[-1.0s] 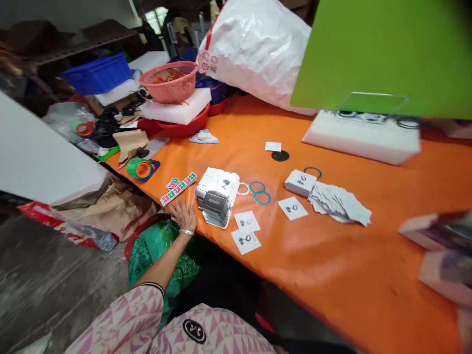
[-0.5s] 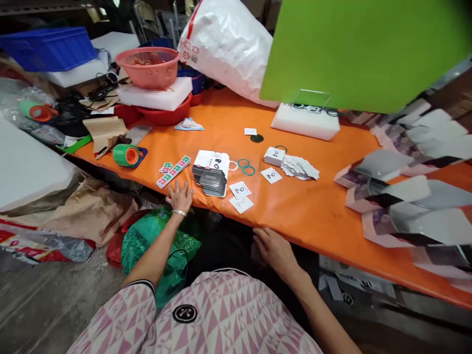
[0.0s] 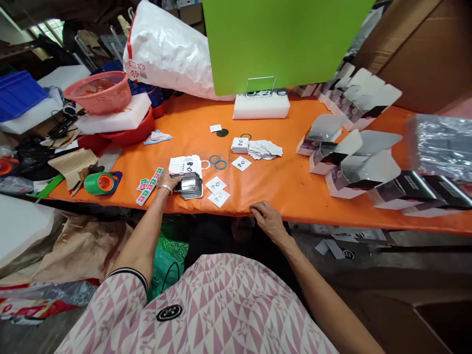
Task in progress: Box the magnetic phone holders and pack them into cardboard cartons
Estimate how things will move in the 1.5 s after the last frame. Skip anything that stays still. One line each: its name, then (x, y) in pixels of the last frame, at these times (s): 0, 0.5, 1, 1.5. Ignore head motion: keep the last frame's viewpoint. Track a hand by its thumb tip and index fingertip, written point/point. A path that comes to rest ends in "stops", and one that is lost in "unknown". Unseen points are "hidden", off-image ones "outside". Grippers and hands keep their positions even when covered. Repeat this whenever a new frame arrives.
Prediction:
white instruction card: (219, 198) (218, 195) (222, 196) (238, 195)
left hand: (181, 178)/(171, 173) (181, 176)/(170, 168) (219, 183)/(219, 183) (225, 185)/(225, 183)
right hand: (254, 208)/(250, 209) (216, 203)/(223, 197) (222, 200)/(221, 200) (243, 202)/(246, 204)

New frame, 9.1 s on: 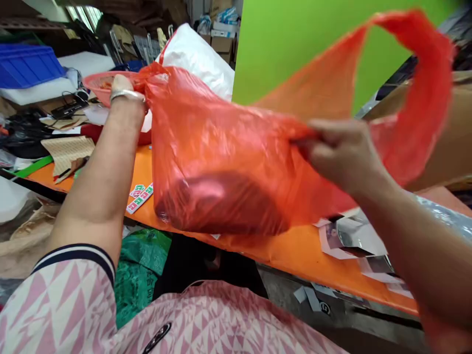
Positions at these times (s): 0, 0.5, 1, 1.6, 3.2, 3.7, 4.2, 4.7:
red plastic bag: (225, 167) (212, 188) (218, 195) (219, 195) (207, 171) stops
bunch of black discs: hidden (216, 166) (216, 166) (212, 163) (185, 153) (184, 145) (184, 145) (185, 138)
left hand: (138, 84)/(149, 75) (170, 132)/(169, 131) (185, 189)/(182, 195) (202, 187)/(204, 171) (182, 151)/(182, 147) (212, 179)/(213, 161) (213, 171)/(210, 157) (190, 139)/(187, 136)
right hand: (289, 142)/(306, 159) (234, 194)/(234, 199) (235, 188)/(240, 189) (223, 180)/(217, 168) (179, 140)/(183, 140) (223, 174)/(218, 152) (214, 163)/(212, 153) (184, 140)/(187, 134)

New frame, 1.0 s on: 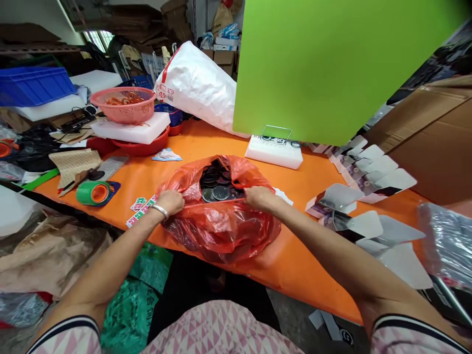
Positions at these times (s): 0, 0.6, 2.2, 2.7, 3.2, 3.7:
red plastic bag: (220, 214) (221, 212) (207, 190) stops
bunch of black discs: (218, 180) (214, 176) (186, 165) (186, 157) (186, 157) (187, 150)
left hand: (185, 204)/(182, 211) (204, 202)/(206, 184) (183, 163)/(184, 159) (215, 193)/(215, 173) (215, 183)/(212, 168) (192, 151)/(189, 148)
right hand: (238, 204)/(244, 205) (226, 194)/(220, 181) (180, 153)/(185, 152) (225, 186)/(221, 163) (217, 175)/(214, 164) (185, 152)/(188, 145)

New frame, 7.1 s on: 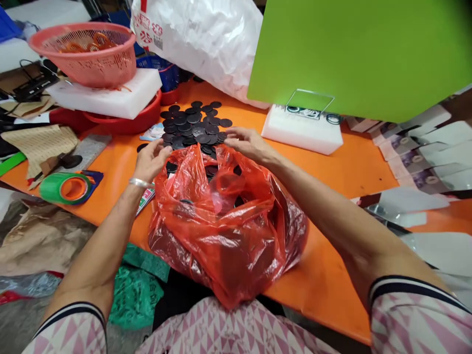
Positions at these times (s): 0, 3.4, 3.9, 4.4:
right hand: (225, 143)/(223, 132) (281, 308)/(274, 299) (289, 311)/(286, 300) (249, 336)/(246, 342)

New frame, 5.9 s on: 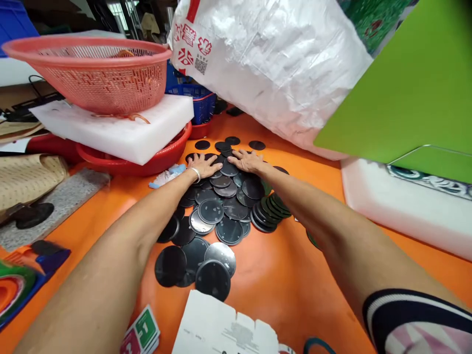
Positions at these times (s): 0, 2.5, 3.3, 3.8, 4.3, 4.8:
bunch of black discs: (221, 202) (270, 264) (259, 274) (288, 291) stops
single black disc: hidden (295, 177) (305, 195) (286, 181) (289, 183) (271, 186)
single black disc: hidden hidden (145, 214) (148, 215) (181, 264) (189, 268)
left hand: (223, 165)/(216, 157) (237, 224)/(230, 202) (166, 210)/(158, 205) (208, 247)/(208, 237) (180, 238)/(186, 223) (195, 248)/(194, 225)
right hand: (227, 159)/(232, 153) (284, 179)/(284, 169) (281, 308)/(274, 257) (268, 184)/(280, 170) (253, 192)/(261, 184) (260, 196)/(262, 179)

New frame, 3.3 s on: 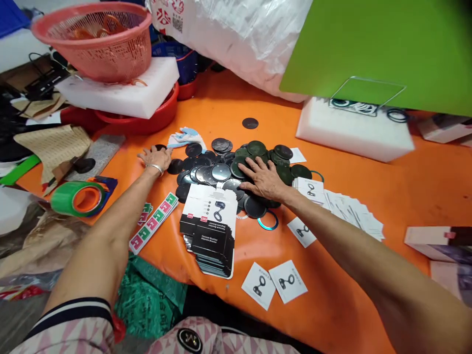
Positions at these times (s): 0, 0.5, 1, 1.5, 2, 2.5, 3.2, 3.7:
bunch of black discs: (229, 175) (239, 173) stops
white instruction card: (288, 281) (288, 281) (288, 281) (288, 281) (288, 281) (286, 283) outside outside
white instruction card: (259, 285) (259, 285) (259, 285) (259, 285) (259, 285) (268, 287) (269, 264) (276, 285)
single black disc: (250, 123) (249, 122) (249, 121) (241, 128) hidden hidden hidden hidden
single black disc: (159, 149) (161, 147) (184, 166) (189, 174) (186, 181) stops
left hand: (170, 151)/(164, 152) (198, 161)/(200, 163) (181, 158)/(185, 158) (192, 169)/(191, 162) (190, 153)/(185, 152) (268, 289)/(280, 268) (276, 261)/(268, 252) (321, 322)/(312, 298)
right hand: (238, 184)/(238, 167) (238, 127)/(248, 116) (227, 132)/(234, 128) (235, 138)/(237, 126) (293, 244)/(285, 225) (286, 296)/(280, 262) outside outside

